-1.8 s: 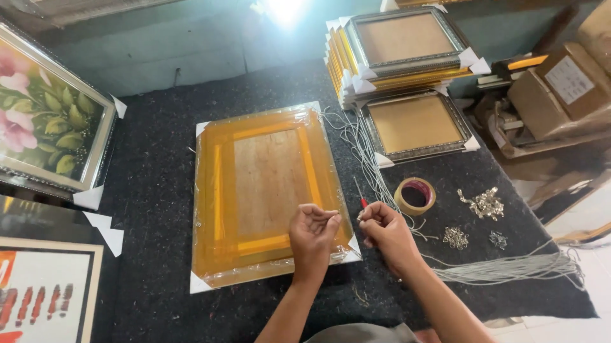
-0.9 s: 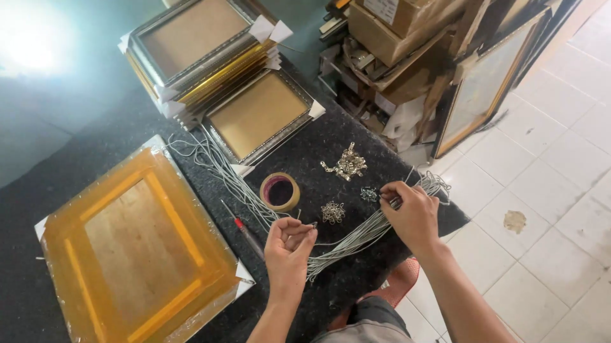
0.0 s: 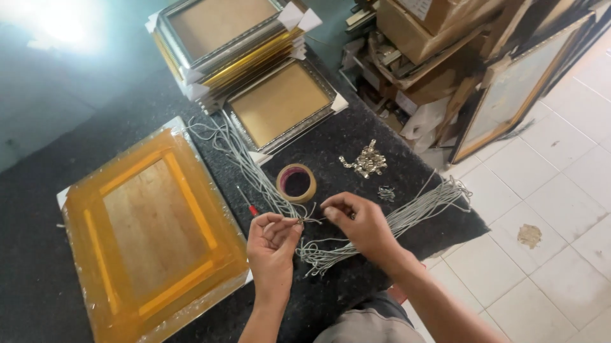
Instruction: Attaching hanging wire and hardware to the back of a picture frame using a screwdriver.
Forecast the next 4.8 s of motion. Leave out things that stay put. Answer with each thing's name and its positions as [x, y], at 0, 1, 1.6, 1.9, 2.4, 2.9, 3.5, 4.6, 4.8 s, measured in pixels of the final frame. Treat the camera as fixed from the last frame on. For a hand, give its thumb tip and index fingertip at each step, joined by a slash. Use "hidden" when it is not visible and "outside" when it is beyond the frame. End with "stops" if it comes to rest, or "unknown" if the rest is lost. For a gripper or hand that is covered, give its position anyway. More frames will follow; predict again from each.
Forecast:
small metal hanger plate: [300, 221] [160, 276] [129, 272] [118, 280] [128, 278] [152, 278] [172, 258] [202, 284] [235, 273]
left hand: [298, 226]/[282, 222] [149, 290]/[150, 282] [126, 281]/[120, 277] [103, 289]/[95, 293] [124, 286]/[109, 291] [144, 288]/[143, 293] [169, 262]/[170, 268] [194, 295]/[181, 311] [232, 280]/[219, 294]
right hand: [326, 210]/[322, 209] [173, 274]/[173, 270] [139, 266]/[139, 267] [133, 274]/[137, 272] [142, 276]/[140, 274] [173, 274]/[170, 276] [186, 265]/[178, 257] [214, 287]/[214, 283] [245, 277]/[244, 270]

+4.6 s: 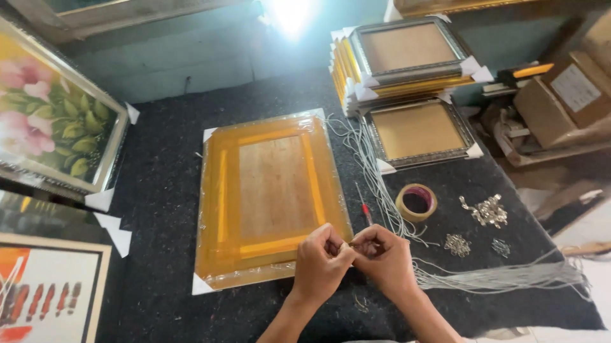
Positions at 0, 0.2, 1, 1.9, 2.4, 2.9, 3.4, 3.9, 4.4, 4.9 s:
screwdriver with clear handle and red collar: [367, 212] [367, 212] [367, 212] [367, 212] [367, 212] [367, 212] [363, 209] [354, 204] [343, 213] [291, 210]
small metal hanger plate: [350, 245] [381, 248] [450, 228] [493, 225] [447, 214] hidden hidden hidden hidden hidden
left hand: [345, 249]/[335, 256] [381, 252]/[370, 258] [442, 232]/[441, 235] [491, 229]/[488, 220] [450, 216]/[448, 208] [345, 219]/[371, 248] [281, 249]/[305, 245] [270, 257]/[271, 244] [290, 250]/[277, 227] [210, 239]/[187, 227]
right hand: [351, 252]/[356, 249] [382, 257]/[385, 250] [477, 244]/[471, 235] [507, 230]/[505, 221] [514, 209]/[509, 199] [451, 198]/[438, 208] [356, 232]/[357, 215] [344, 221]/[351, 203] [331, 234]/[335, 214] [286, 224]/[281, 218]

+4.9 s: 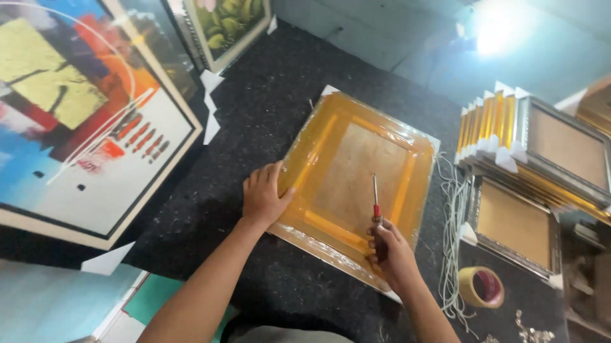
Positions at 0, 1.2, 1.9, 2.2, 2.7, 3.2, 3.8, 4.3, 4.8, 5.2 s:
screwdriver with clear handle and red collar: [377, 215] [316, 179] [299, 164] [298, 163] [296, 167] [312, 163] [308, 161] [301, 150] [297, 151] [295, 146]
right hand: [379, 228]/[373, 219] [319, 185]/[318, 182] [317, 173]/[318, 169] [309, 173]/[306, 161] [297, 169]/[293, 167] [311, 163]/[310, 163] [307, 163]/[304, 160] [304, 151]/[307, 141] [299, 148]/[295, 143] [289, 127]/[316, 139]

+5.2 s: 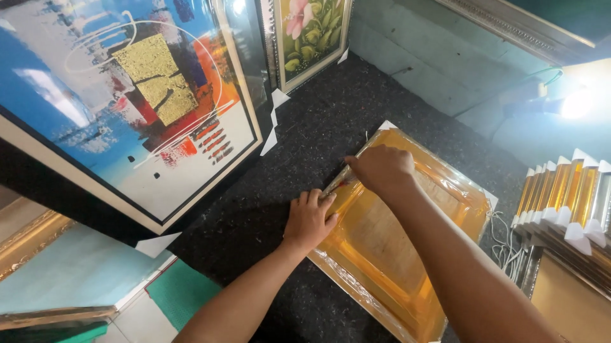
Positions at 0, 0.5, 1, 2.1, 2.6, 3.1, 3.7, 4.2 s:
right hand: [344, 160]/[367, 175] [351, 178]/[348, 172] [339, 161]/[361, 162] [339, 162]/[351, 168] [355, 180]/[349, 173] [352, 172]/[353, 164] [341, 181]/[337, 167] [349, 172]/[354, 173]

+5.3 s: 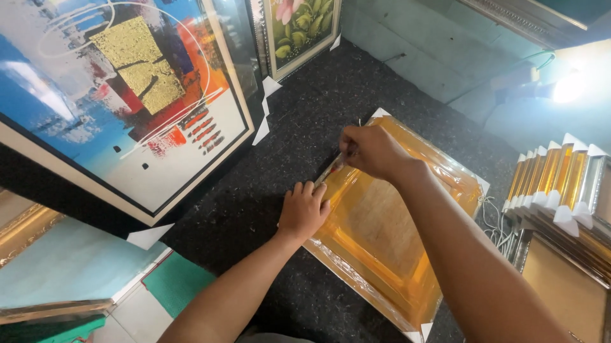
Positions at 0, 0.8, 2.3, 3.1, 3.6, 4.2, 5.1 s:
screwdriver with clear handle and red collar: [341, 166] [343, 167] [343, 167] [346, 169] [346, 170] [352, 187] [374, 222]
left hand: [327, 203]/[322, 187] [327, 201]/[322, 188] [326, 201]/[326, 183] [327, 203]/[323, 187] [327, 203]/[323, 186] [324, 203]/[319, 188] [320, 186]/[321, 182]
right hand: [345, 162]/[344, 148] [349, 154]/[351, 147] [349, 159]/[358, 142] [336, 155]/[359, 149] [353, 164]/[353, 154] [357, 196]/[358, 191] [382, 237]/[383, 223]

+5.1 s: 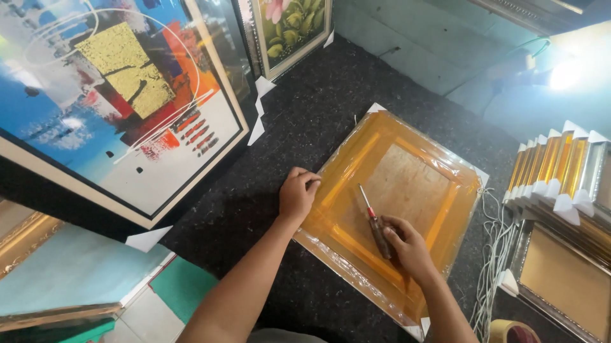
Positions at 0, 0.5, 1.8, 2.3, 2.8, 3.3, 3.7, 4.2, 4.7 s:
small metal hanger plate: [318, 181] [349, 221] [316, 188] [369, 283] outside outside outside outside [500, 329]
left hand: [318, 182]/[319, 179] [350, 224]/[348, 207] [318, 190]/[319, 187] [372, 288]/[369, 276] outside outside outside outside [513, 334]/[496, 328]
right hand: [381, 231]/[382, 217] [367, 232]/[361, 229] [376, 249]/[380, 247] [376, 280]/[378, 277] outside/[466, 342] outside outside outside [504, 334]/[490, 339]

